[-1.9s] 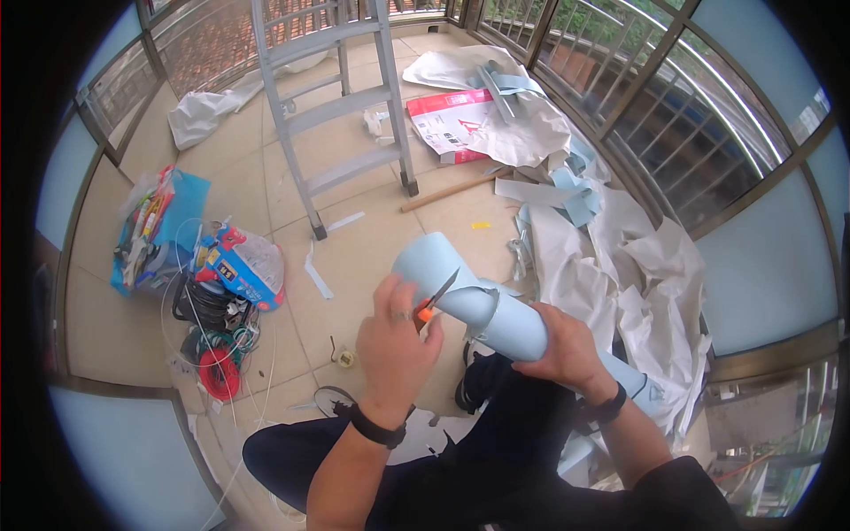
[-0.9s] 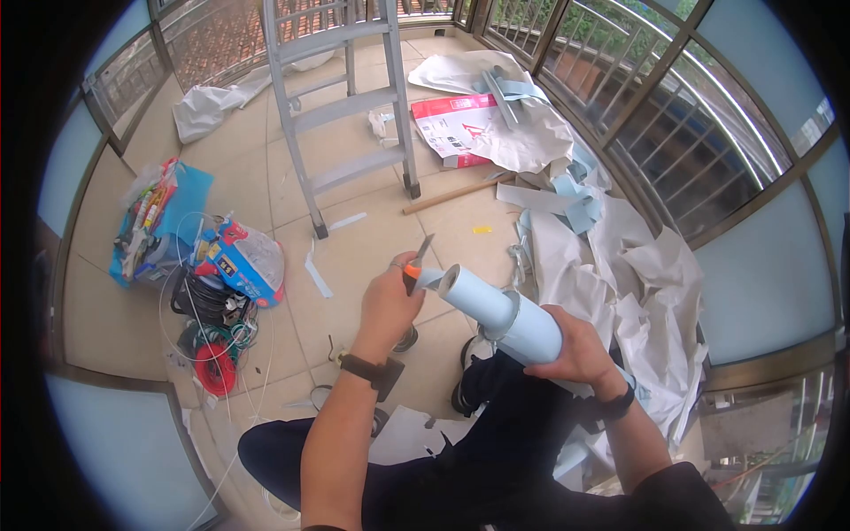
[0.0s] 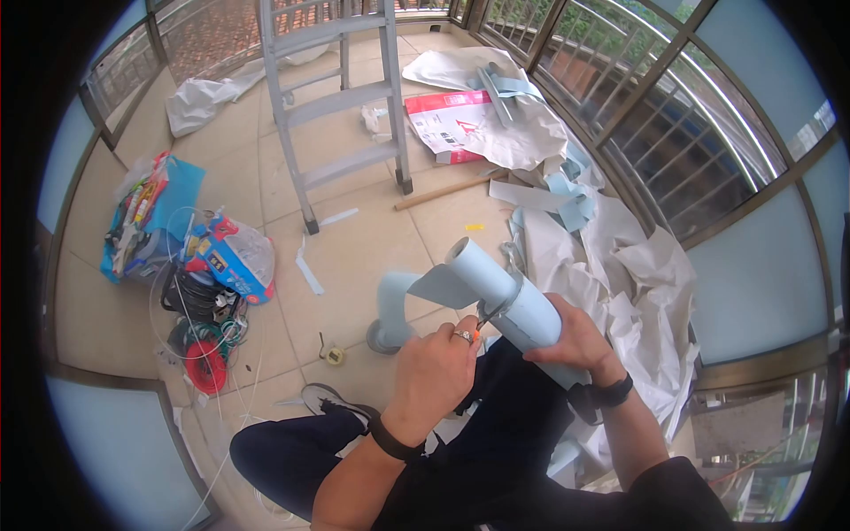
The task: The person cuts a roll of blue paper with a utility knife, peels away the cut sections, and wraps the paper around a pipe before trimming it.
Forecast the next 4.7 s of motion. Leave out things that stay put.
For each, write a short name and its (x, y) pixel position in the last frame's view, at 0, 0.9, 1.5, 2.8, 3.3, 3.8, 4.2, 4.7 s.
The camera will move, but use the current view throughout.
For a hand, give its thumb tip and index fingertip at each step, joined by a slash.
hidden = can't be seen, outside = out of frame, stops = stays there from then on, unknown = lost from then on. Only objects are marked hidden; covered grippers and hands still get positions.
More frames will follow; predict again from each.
roll of light blue paper: (531, 323) (525, 329) (537, 337) (542, 336) (545, 337) stops
orange and black utility knife: (470, 337) (434, 359) (478, 347) (483, 334) (456, 349) (479, 338) (448, 357) (437, 286)
curled strip of light blue paper: (396, 295) (403, 311) (408, 322) (417, 299) (414, 300) (418, 301) (414, 298) (464, 302)
left hand: (475, 342)/(472, 323) (440, 374)/(436, 362) (475, 361)/(473, 342) (488, 345)/(487, 333) (454, 362)/(456, 346) (481, 348)/(483, 331) (442, 366)/(443, 352) (449, 300)/(438, 269)
right hand: (527, 357)/(534, 304) (527, 362)/(531, 309) (541, 373)/(532, 321) (555, 364)/(528, 328) (559, 362)/(529, 328) (563, 363)/(530, 330) stops

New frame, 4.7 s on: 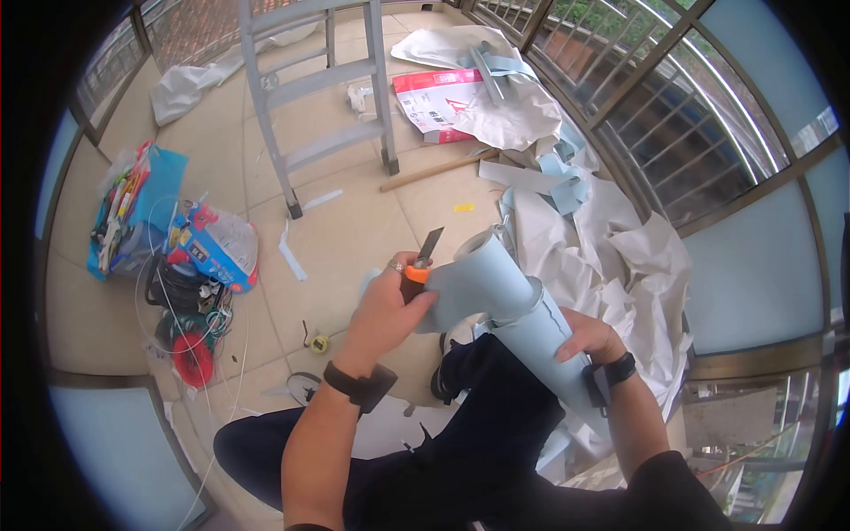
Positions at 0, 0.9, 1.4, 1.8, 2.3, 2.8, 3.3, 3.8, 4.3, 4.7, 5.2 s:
roll of light blue paper: (539, 335) (537, 333) (539, 335) (535, 339) (541, 335) (544, 334) (541, 331) (545, 332) (539, 333) (534, 334) (521, 339)
orange and black utility knife: (416, 277) (466, 329) (413, 364) (408, 279) (413, 305) (469, 329) (469, 323) (408, 351) (399, 289) (355, 303) (337, 339)
curled strip of light blue paper: (445, 295) (403, 292) (393, 293) (441, 304) (439, 293) (405, 292) (405, 290) (402, 291) (443, 323) (424, 328) (393, 340)
left hand: (429, 293)/(417, 259) (465, 338)/(465, 322) (420, 366)/(415, 354) (430, 302)/(421, 269) (422, 313)/(411, 279) (465, 338)/(471, 319) (461, 331)/(468, 316) (414, 355)/(413, 332) (424, 321)/(421, 276) (384, 331)/(379, 282) (360, 357)/(349, 323)
right hand: (556, 361)/(518, 323) (553, 357)/(520, 323) (555, 359)/(519, 321) (549, 361)/(516, 320) (552, 357)/(519, 319) (562, 352)/(522, 315) (561, 348)/(521, 313) (562, 352)/(521, 310) (553, 356)/(517, 318) (539, 369)/(520, 316) (496, 364)/(538, 308)

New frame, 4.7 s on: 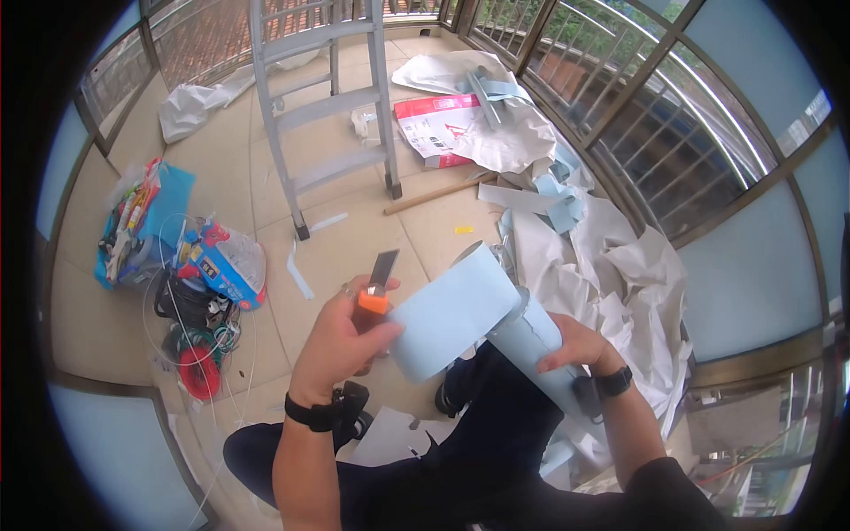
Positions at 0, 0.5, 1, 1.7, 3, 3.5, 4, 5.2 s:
roll of light blue paper: (531, 339) (519, 343) (509, 378) (515, 324) (514, 317) (593, 276) (643, 231) (634, 178)
orange and black utility knife: (371, 308) (356, 346) (332, 377) (323, 355) (463, 358) (496, 351) (457, 400) (254, 508)
curled strip of light blue paper: (432, 329) (396, 348) (369, 364) (389, 336) (421, 286) (467, 250) (513, 247) (501, 210)
left hand: (396, 332)/(392, 290) (371, 363)/(361, 332) (349, 391)/(340, 362) (348, 372)/(337, 342) (483, 364)/(474, 355) (485, 356)/(473, 338) (459, 399)/(450, 387) (420, 395)/(429, 377)
right hand: (536, 369)/(518, 324) (497, 367)/(534, 314) (522, 405)/(507, 353) (506, 341)/(532, 301) (511, 338)/(524, 294) (599, 274)/(578, 239) (677, 178)/(653, 174) (705, 108)/(665, 88)

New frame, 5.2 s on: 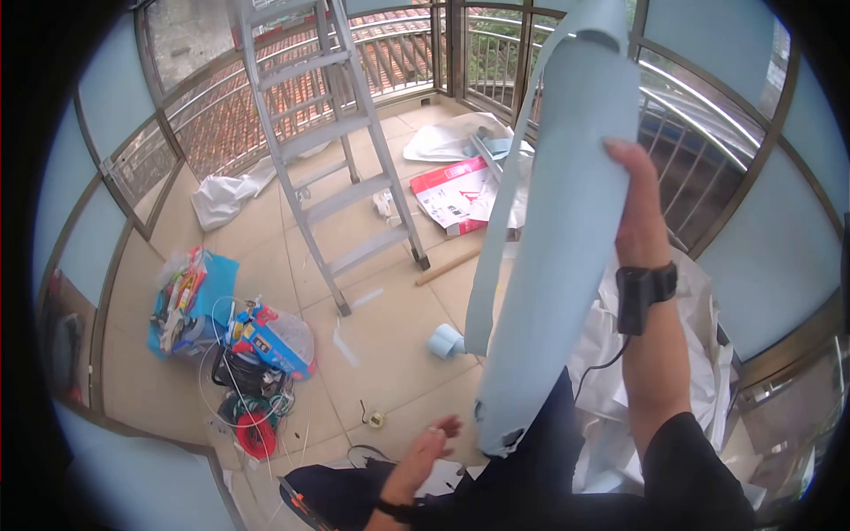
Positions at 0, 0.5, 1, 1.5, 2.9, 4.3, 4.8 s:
roll of light blue paper: (564, 226) (537, 267) (522, 285) (519, 285) (513, 291) (502, 296) (493, 293)
curled strip of light blue paper: (487, 272) (458, 330) (458, 330) hidden hidden hidden hidden
left hand: (440, 428)/(452, 416) (405, 416)/(447, 409) (453, 443)/(426, 413) (422, 435)/(428, 408) (436, 458)/(444, 431) (431, 444)/(447, 430) (448, 451)/(404, 412)
right hand: (608, 140)/(578, 134) (598, 187)/(566, 177) (548, 242)/(525, 245) (549, 249)/(517, 244) (529, 266)/(502, 266) (515, 275)/(492, 276) (498, 273)/(486, 272)

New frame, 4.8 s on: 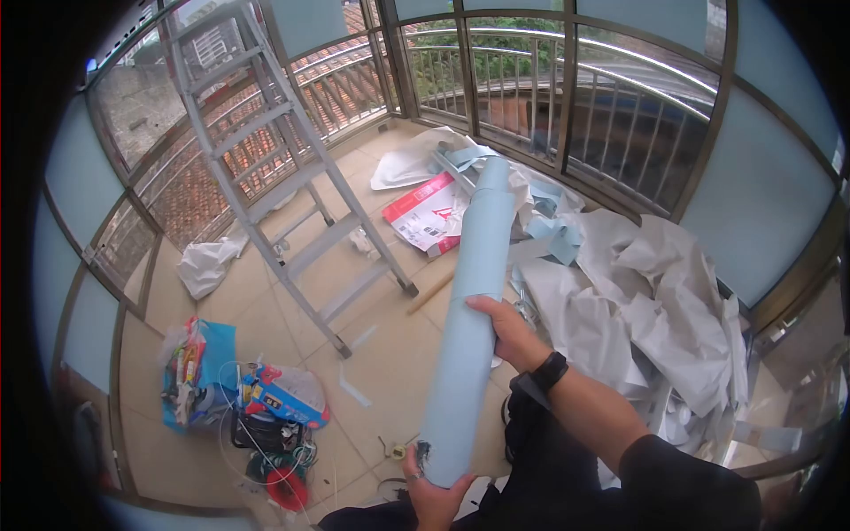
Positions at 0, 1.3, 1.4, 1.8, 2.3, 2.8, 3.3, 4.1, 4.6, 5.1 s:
roll of light blue paper: (471, 316) (438, 323) (428, 329) (469, 361) (481, 352) (496, 377) (499, 381) (507, 402) (490, 385) (515, 383)
curled strip of light blue paper: hidden hidden hidden (385, 389) (381, 378) (345, 379) (410, 400) (432, 415) (427, 410) (438, 395)
left hand: (462, 475)/(412, 446) (411, 359)/(371, 334) (419, 364)/(414, 330) (357, 354)/(354, 351) (320, 354)/(299, 349) (307, 353)/(302, 341) (390, 387)/(382, 363) (504, 406)/(510, 382) (515, 395)/(517, 374) (443, 399)/(414, 377)
right hand: (470, 296)/(461, 296) (472, 378)/(450, 332) (471, 385)/(457, 326) (513, 392)/(497, 345) (547, 395)/(532, 348) (559, 411)/(542, 368) (558, 415)/(538, 369) (554, 424)/(538, 370) (530, 412)/(518, 377) (537, 409)/(532, 369)

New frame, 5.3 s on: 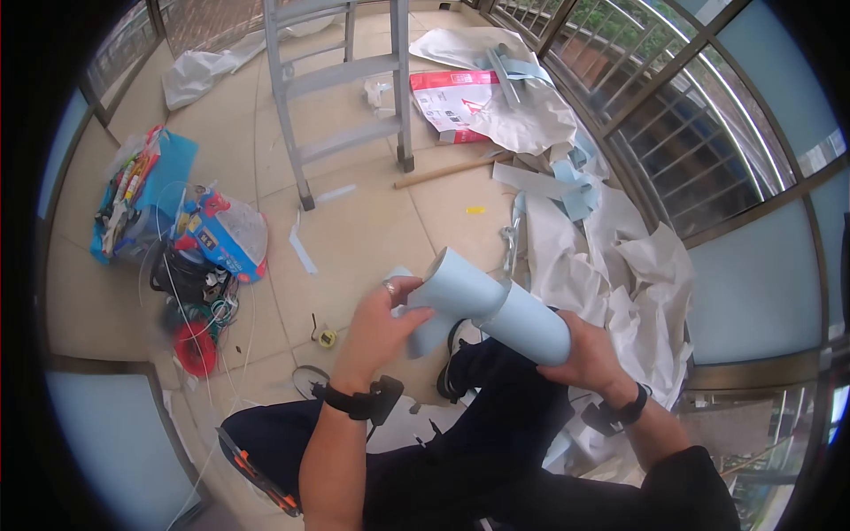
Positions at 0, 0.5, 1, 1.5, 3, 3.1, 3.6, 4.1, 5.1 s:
roll of light blue paper: (529, 325) (526, 330) (526, 342) (521, 331) (526, 332) (524, 335) (534, 327) (525, 329) (511, 349)
curled strip of light blue paper: (425, 323) (415, 332) (398, 327) (396, 324) (410, 318) (411, 318) (409, 318) (425, 298) (413, 280)
left hand: (427, 314)/(421, 284) (396, 315)/(387, 276) (527, 352)/(540, 323) (526, 343)/(545, 324) (530, 335)/(538, 323) (528, 336)/(537, 320) (492, 342)/(511, 299) (437, 264)/(431, 215) (400, 251)/(393, 235)
right hand: (543, 368)/(552, 319) (535, 362)/(547, 327) (522, 364)/(543, 333) (537, 370)/(544, 324) (522, 374)/(543, 323) (523, 372)/(544, 322) (535, 369)/(550, 315) (531, 370)/(542, 314) (525, 382)/(532, 331)

